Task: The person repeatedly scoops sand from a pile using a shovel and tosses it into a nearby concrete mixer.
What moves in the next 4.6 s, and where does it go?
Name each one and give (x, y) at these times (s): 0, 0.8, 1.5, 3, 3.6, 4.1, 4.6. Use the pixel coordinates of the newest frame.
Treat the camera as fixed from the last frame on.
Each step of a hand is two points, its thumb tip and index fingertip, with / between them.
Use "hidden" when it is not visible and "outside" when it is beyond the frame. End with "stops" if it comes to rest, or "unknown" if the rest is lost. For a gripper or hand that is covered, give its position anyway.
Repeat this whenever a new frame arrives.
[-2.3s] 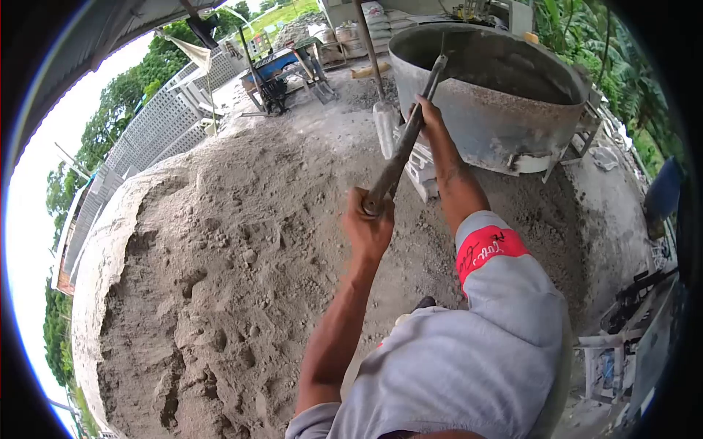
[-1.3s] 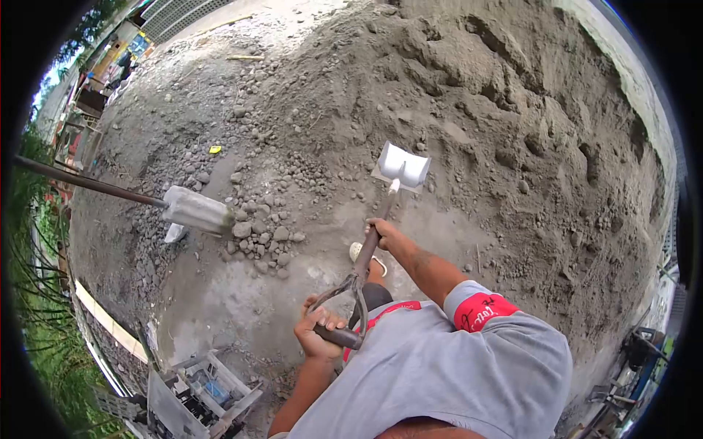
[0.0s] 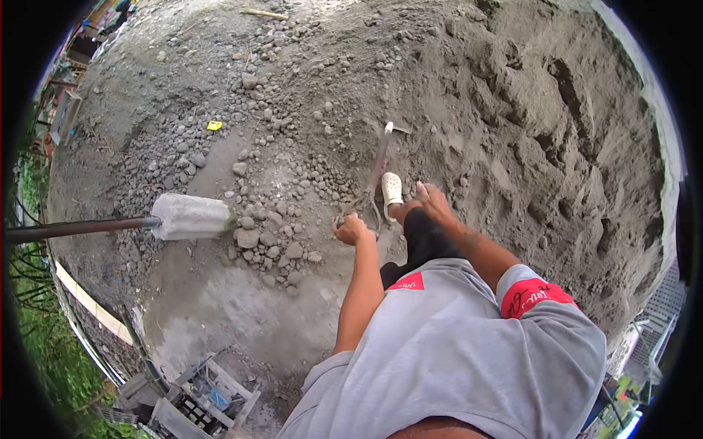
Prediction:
metal shovel with D-handle: (379, 167) (369, 185) (391, 258) outside (467, 372) (450, 240) (424, 178)
left hand: (352, 216)/(341, 220) (320, 275)/(318, 278) (283, 366)/(276, 362) outside outside/(414, 438) (430, 261)/(420, 251) (387, 194)/(384, 188)
right hand: (419, 187)/(419, 189) (367, 171)/(368, 174) (377, 255)/(378, 257) outside (451, 337)/(450, 339) (438, 260)/(435, 259) (398, 202)/(398, 204)

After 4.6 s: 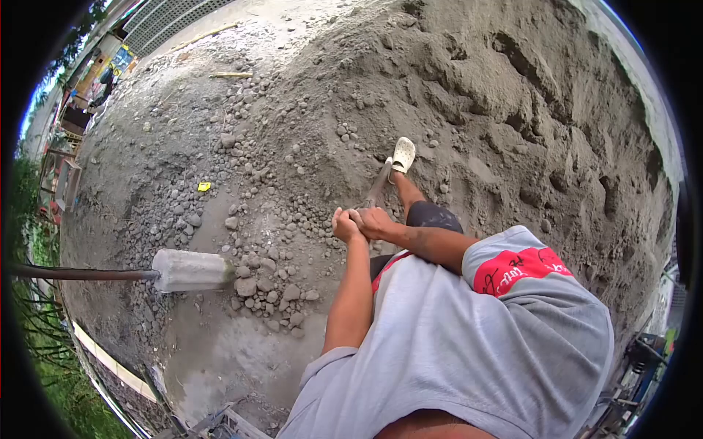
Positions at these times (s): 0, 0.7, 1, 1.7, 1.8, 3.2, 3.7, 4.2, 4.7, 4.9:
metal shovel with D-handle: (377, 187) (371, 196) (378, 195) (388, 239) (387, 254) hidden outside (442, 390) (350, 275) (333, 252)
left hand: (346, 212)/(345, 207) (331, 263)/(331, 266) (345, 274)/(340, 281) (320, 372)/(313, 374) (305, 386)/(298, 387) unknown
right hand: (351, 214)/(356, 218) (380, 184)/(391, 194) (374, 189)/(376, 192) (380, 236)/(382, 237) (377, 252)/(378, 253) unknown

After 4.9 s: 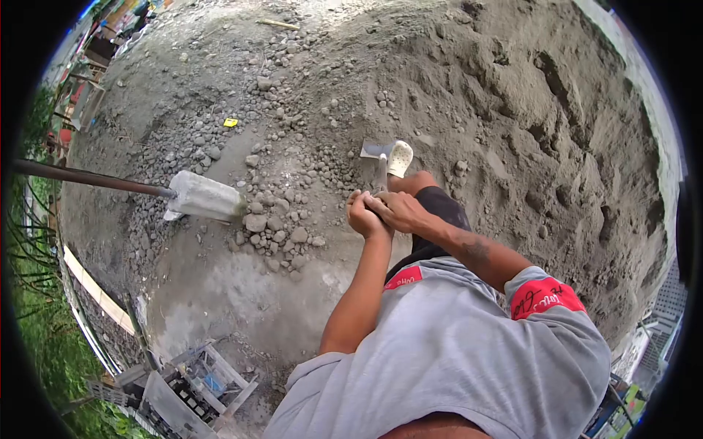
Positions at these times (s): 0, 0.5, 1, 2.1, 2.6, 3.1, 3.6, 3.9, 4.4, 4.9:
metal shovel with D-handle: (381, 181) (365, 159) (359, 165) (360, 210) (426, 291) outside outside outside (526, 319) (461, 219)
left hand: (363, 195)/(360, 191) (350, 181)/(353, 186) (322, 224)/(322, 228) (277, 314)/(271, 316) (308, 324)/(303, 317) (528, 399)/(532, 395) outside (507, 393)/(522, 382) (454, 340)/(454, 326) (446, 255)/(439, 247)
right hand: (372, 200)/(379, 207) (368, 174)/(369, 172) (366, 148)/(373, 157) (354, 208)/(354, 211) (415, 278)/(414, 280) outside outside outside (539, 295)/(536, 298) (442, 220)/(447, 222)

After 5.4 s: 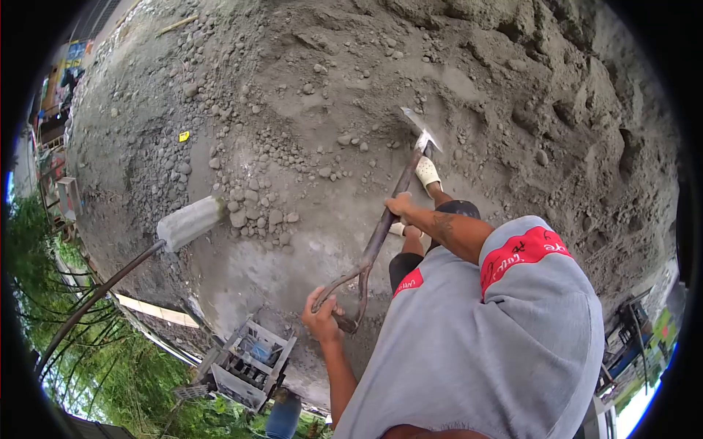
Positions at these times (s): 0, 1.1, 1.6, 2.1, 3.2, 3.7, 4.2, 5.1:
metal shovel with D-handle: (394, 205) (296, 238) (244, 295) (271, 251) (255, 286) (249, 324) (302, 346) (324, 284)
left hand: (333, 298)/(324, 288) (253, 297)/(249, 292) (224, 353)/(220, 349) (238, 296)/(237, 290) (229, 322)/(228, 318) (241, 366)/(237, 365) (287, 413)/(278, 407) (319, 374)/(322, 373)
right hand: (384, 201)/(391, 204) (308, 223)/(310, 226) (249, 286)/(254, 288) (281, 229)/(287, 229) (260, 272)/(264, 274) (252, 308)/(254, 309) (311, 290)/(315, 291) (321, 290)/(323, 291)

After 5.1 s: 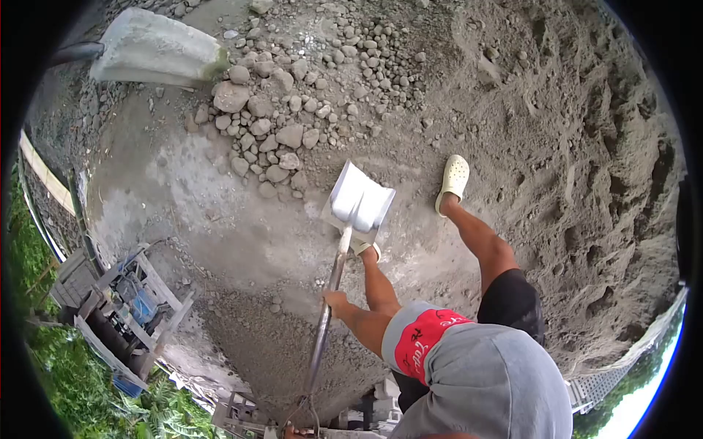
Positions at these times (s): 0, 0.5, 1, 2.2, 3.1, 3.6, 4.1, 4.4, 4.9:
metal shovel with D-handle: (332, 288) (387, 177) (418, 202) (336, 290) (428, 202) (421, 285) (459, 371) outside outside
left hand: (290, 425)/(292, 423) (333, 312)/(319, 313) (351, 340)/(344, 339) (284, 413)/(277, 411) (341, 307)/(333, 305) (264, 403)/(253, 399) (343, 429)/(343, 418) (486, 429)/(488, 427) outside
right hand: (319, 292)/(321, 295) (377, 165)/(379, 168) (410, 188)/(412, 192) (322, 286)/(327, 291) (421, 184)/(422, 186) (398, 257)/(397, 261) (455, 345)/(452, 347) outside outside

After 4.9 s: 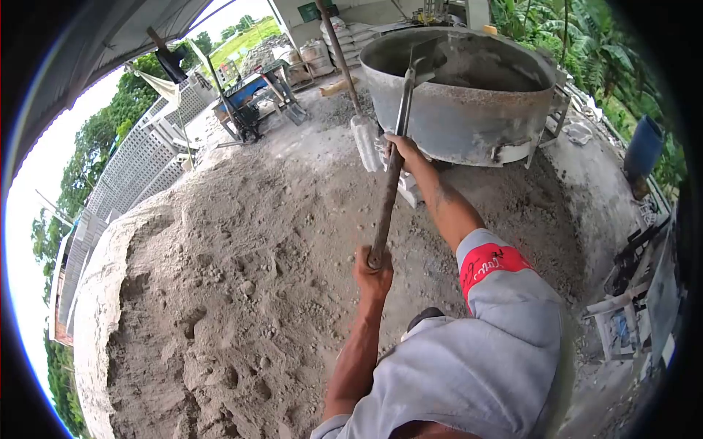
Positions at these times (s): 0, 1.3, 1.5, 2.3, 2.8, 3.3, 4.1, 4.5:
metal shovel with D-handle: (398, 151) outside outside outside outside outside (365, 378) (368, 142)
left hand: (384, 248)/(375, 252) outside outside outside outside outside outside (331, 243)/(327, 250)
right hand: (386, 135)/(388, 142) outside outside outside outside outside (362, 385)/(365, 384) (361, 128)/(360, 138)

